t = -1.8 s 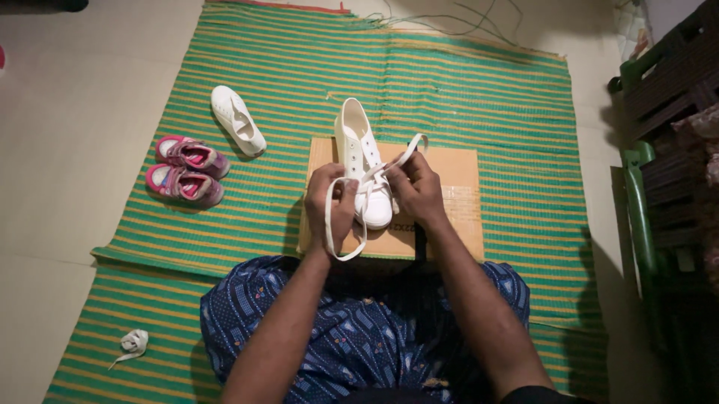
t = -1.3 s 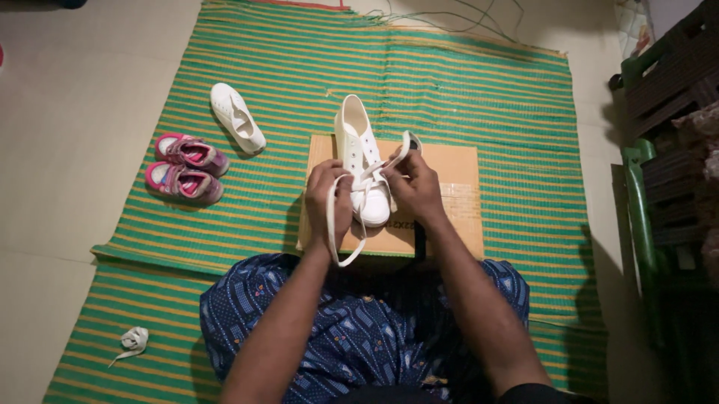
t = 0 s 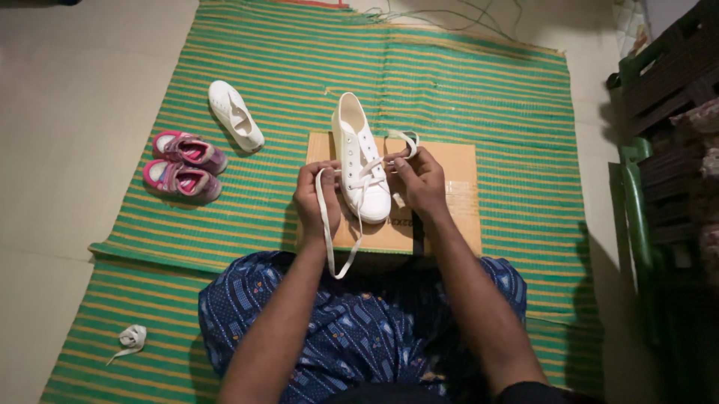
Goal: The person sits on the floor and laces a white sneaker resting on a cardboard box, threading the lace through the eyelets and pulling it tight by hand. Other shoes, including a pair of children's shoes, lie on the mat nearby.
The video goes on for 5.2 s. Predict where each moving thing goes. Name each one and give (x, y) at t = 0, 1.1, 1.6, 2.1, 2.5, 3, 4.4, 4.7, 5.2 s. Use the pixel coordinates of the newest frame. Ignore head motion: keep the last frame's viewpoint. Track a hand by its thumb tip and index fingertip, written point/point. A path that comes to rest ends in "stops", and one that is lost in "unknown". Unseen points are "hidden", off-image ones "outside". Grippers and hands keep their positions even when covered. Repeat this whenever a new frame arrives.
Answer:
white lace-up sneaker: (361, 158) (358, 178) (366, 161) (363, 164) (363, 166) (370, 164) stops
white flat shoelace: (366, 176) (427, 305) (407, 270) (373, 187) (355, 142) (377, 145) (379, 133) (369, 126) (355, 113)
left hand: (325, 168)/(329, 167) outside (378, 209)/(365, 142) (383, 215)/(353, 143) (379, 211)/(357, 150) (372, 168)/(371, 130) (374, 134)/(371, 129) (358, 140)/(359, 128) (328, 95)/(340, 92)
right hand: (402, 157)/(401, 155) outside/(491, 394) outside unknown

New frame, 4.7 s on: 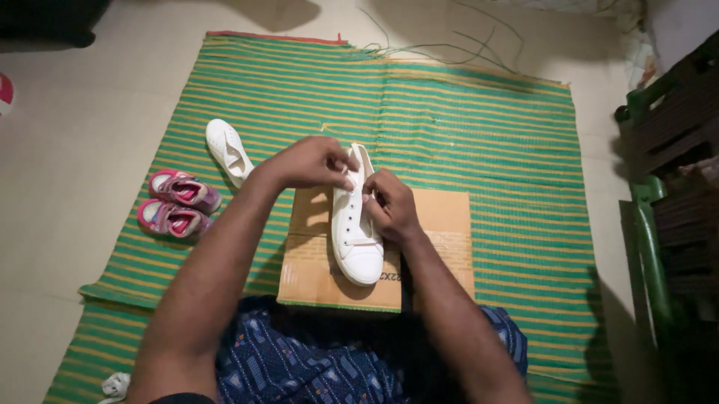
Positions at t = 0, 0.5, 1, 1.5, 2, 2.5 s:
white flat shoelace: (353, 177) (339, 164) (327, 175) (385, 161) (349, 243) (349, 243)
left hand: (347, 185)/(349, 172) (318, 139)/(330, 135) (316, 118)/(331, 99) (386, 140)/(396, 140) (362, 183)/(360, 161) (322, 186)/(328, 178)
right hand: (364, 198)/(368, 193) (369, 196)/(373, 194) (367, 197)/(369, 196) (361, 206)/(370, 176) (365, 192)/(360, 187) (369, 183)/(372, 181)

